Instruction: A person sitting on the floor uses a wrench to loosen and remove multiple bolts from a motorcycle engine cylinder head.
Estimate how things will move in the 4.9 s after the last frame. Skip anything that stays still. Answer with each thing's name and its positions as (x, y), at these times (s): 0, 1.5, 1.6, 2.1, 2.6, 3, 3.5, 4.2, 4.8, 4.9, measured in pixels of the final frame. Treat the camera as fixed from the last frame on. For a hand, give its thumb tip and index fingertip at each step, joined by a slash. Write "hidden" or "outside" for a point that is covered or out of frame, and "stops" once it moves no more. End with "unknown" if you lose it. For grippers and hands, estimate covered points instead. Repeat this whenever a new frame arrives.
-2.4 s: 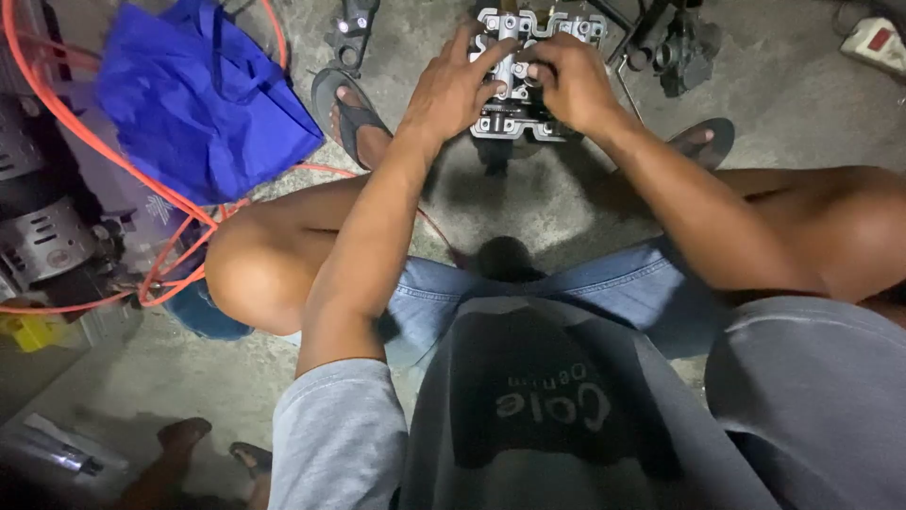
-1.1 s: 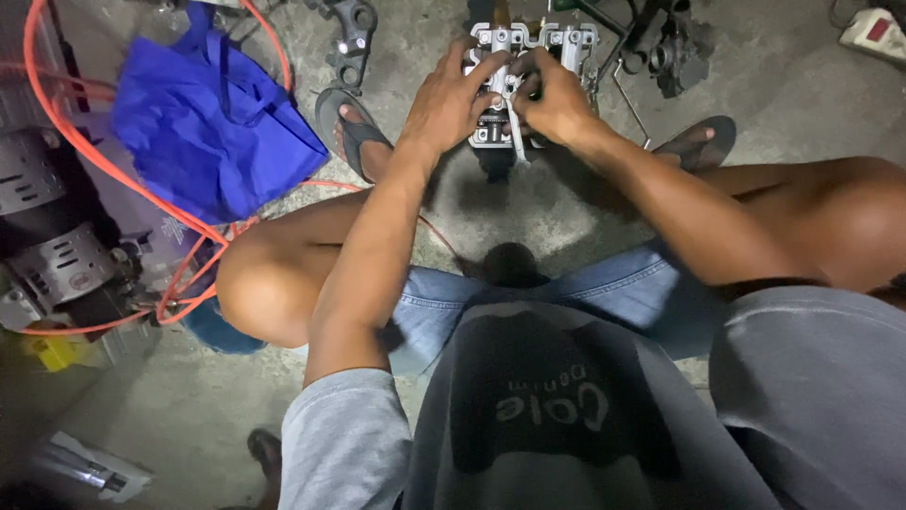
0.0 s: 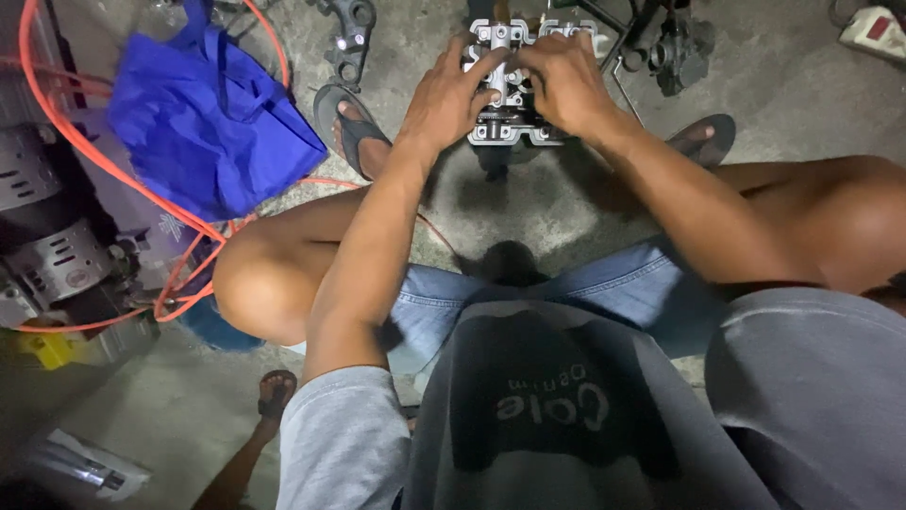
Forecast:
silver combination wrench: (583, 44) hidden hidden (523, 132) (516, 128) (507, 126) (509, 126) (513, 126) (525, 108) (527, 120)
right hand: (541, 78)/(519, 68) (524, 83)/(519, 70) (530, 74)/(523, 68) (524, 98)/(513, 73) (515, 98)/(514, 71) (514, 95)/(514, 68) (527, 85)/(518, 71) (514, 95)/(513, 66) stops

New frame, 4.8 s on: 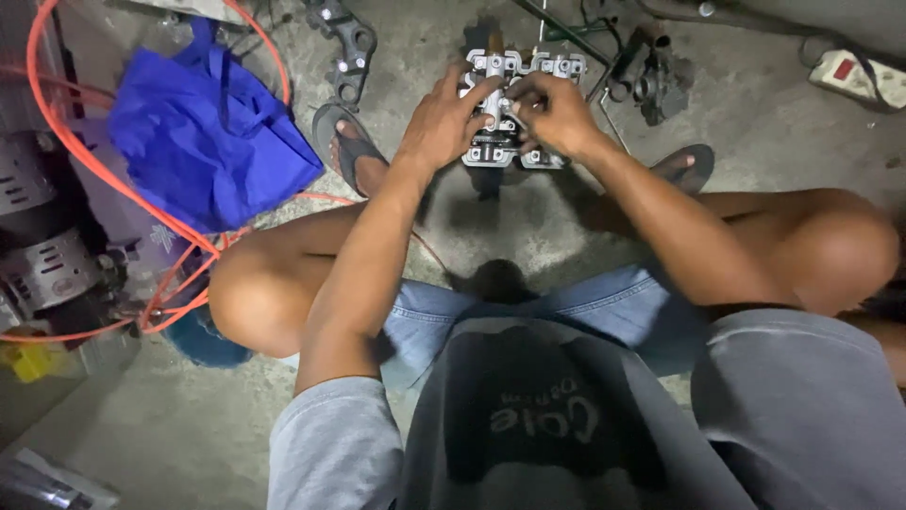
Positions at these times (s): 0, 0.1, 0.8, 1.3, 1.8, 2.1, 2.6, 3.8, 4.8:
silver combination wrench: (521, 130) (523, 142) (516, 106) (514, 126) (513, 146) (519, 140) hidden (518, 145) (513, 146)
right hand: (520, 112)/(509, 98) (516, 113)/(507, 93) (515, 101)/(514, 91) (510, 112)/(513, 90) (496, 113)/(509, 96) (501, 110)/(511, 96) (522, 97)/(513, 84) (517, 119)/(506, 99) (511, 114)/(512, 101)

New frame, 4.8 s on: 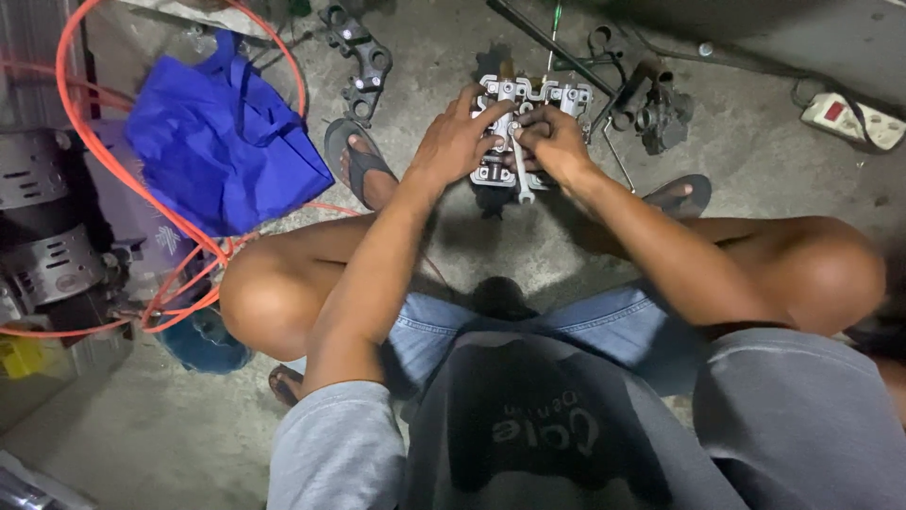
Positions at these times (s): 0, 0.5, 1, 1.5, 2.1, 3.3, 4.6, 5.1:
silver combination wrench: (520, 166) (572, 113) (518, 168) (524, 166) (522, 170) hidden (507, 168) (532, 167)

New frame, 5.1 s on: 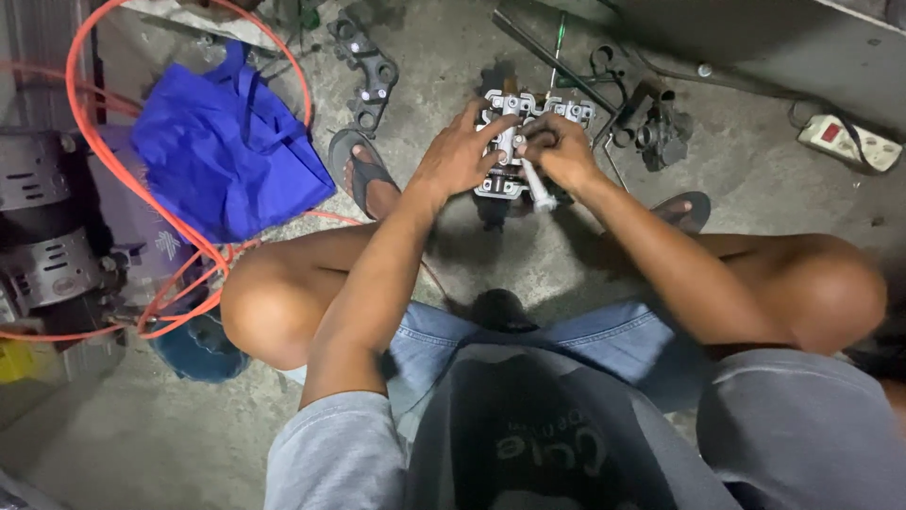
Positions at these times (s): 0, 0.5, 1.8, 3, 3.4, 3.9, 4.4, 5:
silver combination wrench: (534, 178) hidden (578, 138) (573, 136) (575, 115) (529, 181) (535, 174) hidden
right hand: (521, 143)/(527, 128) (547, 146)/(525, 135) (548, 149)/(514, 142) (539, 144)/(525, 130) (545, 142)/(519, 135) (528, 153)/(520, 132) (531, 148)/(526, 135) (548, 128)/(533, 120)

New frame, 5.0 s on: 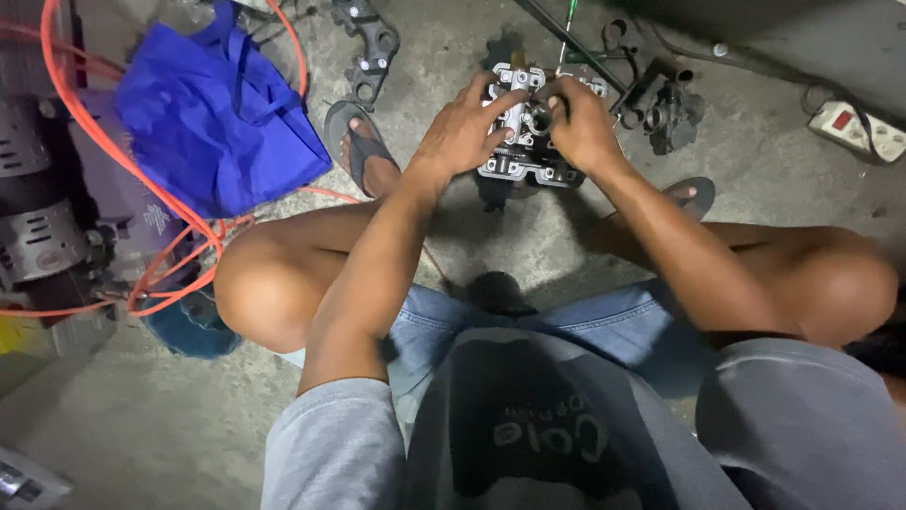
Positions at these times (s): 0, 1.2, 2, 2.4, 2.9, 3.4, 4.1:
silver combination wrench: hidden (549, 160) (535, 159) (528, 158) (522, 157) (529, 157) (539, 157)
right hand: (559, 107)/(544, 98) (539, 133)/(526, 116) (552, 114)/(540, 104) (533, 128)/(534, 103) (529, 126)/(526, 108) (541, 128)/(532, 112) (538, 133)/(532, 109)

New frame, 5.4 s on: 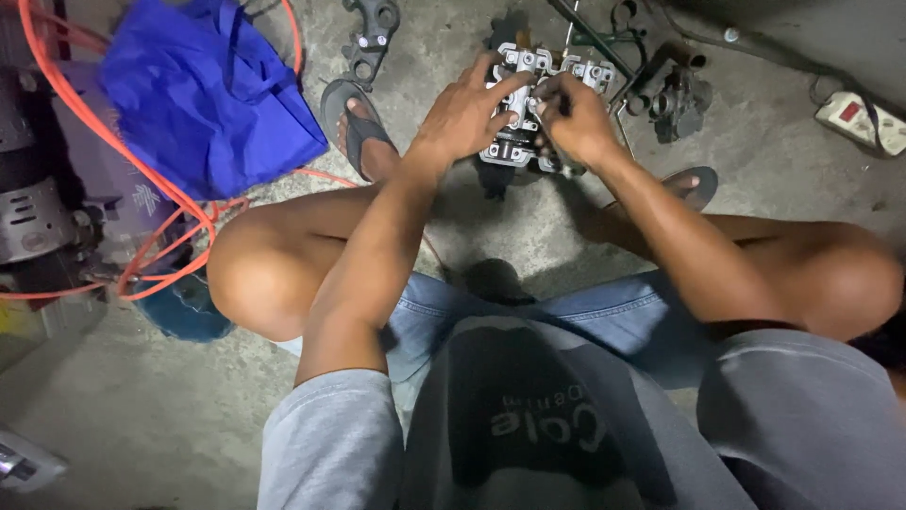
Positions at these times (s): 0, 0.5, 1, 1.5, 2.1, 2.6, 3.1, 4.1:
silver combination wrench: (549, 143) (530, 145) (561, 115) (595, 81) hidden hidden (582, 72) (594, 97)
right hand: (553, 110)/(538, 96) (533, 108)/(531, 92) (544, 109)/(530, 97) (556, 109)/(533, 97) (545, 111)/(537, 98) (565, 121)/(546, 93) (532, 110)/(548, 96) (585, 105)/(602, 95)

